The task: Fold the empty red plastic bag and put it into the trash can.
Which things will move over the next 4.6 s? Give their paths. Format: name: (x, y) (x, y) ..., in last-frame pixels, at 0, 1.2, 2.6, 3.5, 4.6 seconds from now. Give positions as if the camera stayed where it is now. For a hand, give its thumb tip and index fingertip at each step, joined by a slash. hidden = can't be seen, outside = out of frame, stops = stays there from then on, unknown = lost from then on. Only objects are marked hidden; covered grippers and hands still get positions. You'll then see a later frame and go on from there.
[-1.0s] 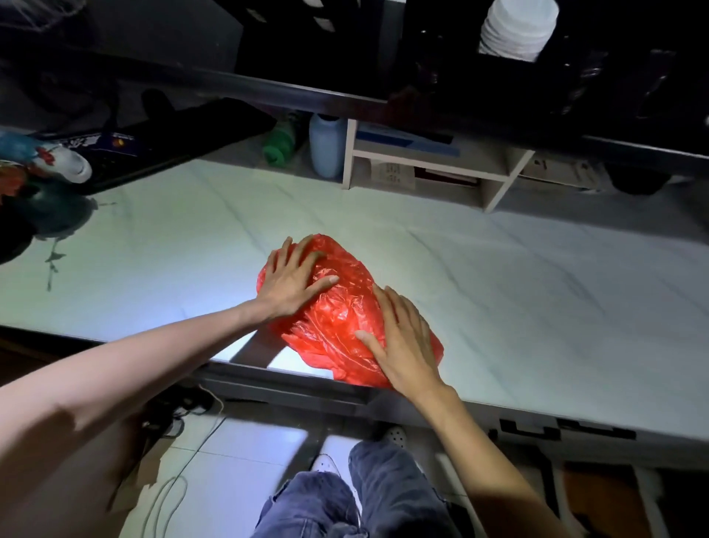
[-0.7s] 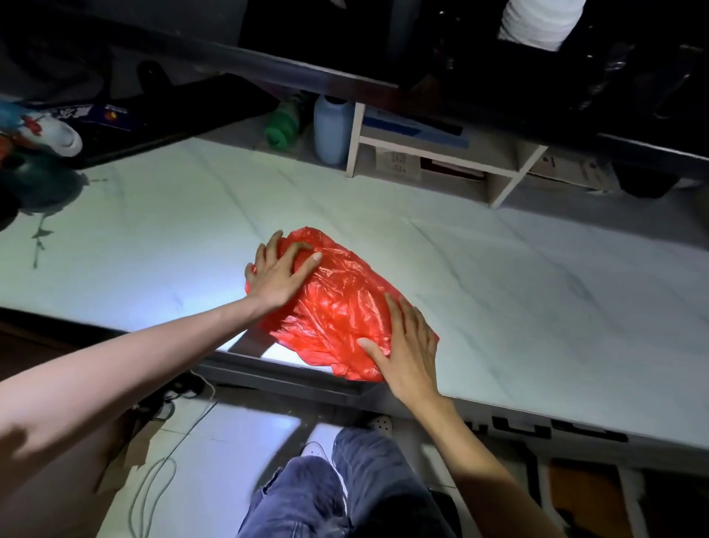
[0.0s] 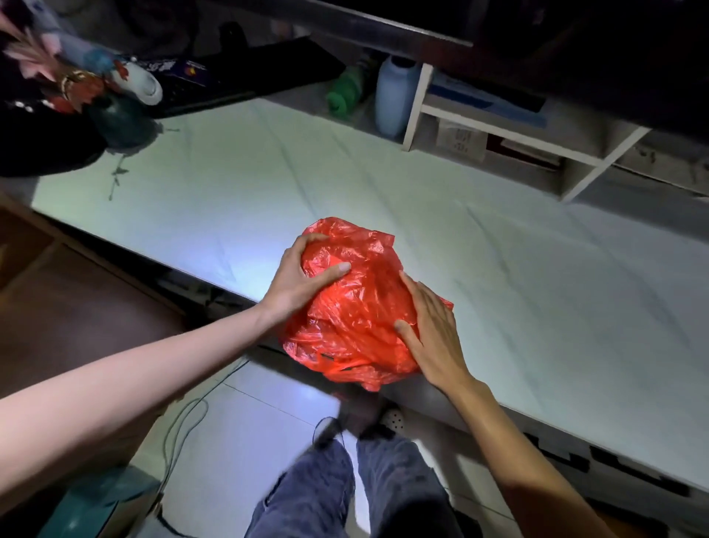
red plastic bag: (352, 304) outside hidden hidden hidden
left hand: (349, 269)/(329, 244) outside unknown
right hand: (394, 317)/(407, 275) (379, 480)/(328, 386) unknown

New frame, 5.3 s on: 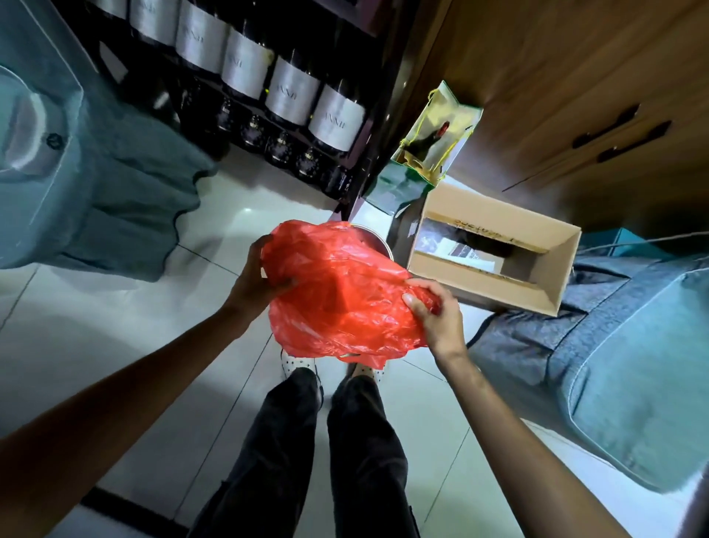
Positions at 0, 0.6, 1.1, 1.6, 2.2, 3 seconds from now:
red plastic bag: (341, 293) (357, 281) (346, 272) (339, 263) stops
left hand: (301, 280)/(280, 236) (338, 267)/(316, 243) (332, 279)/(332, 262) (322, 268)/(325, 261) (325, 292)/(328, 275) (308, 308)/(321, 282)
right hand: (400, 295)/(402, 286) (397, 292)/(400, 285) (374, 292)/(374, 281) (351, 272)/(355, 268) (345, 281)/(349, 266) (340, 305)/(352, 284)

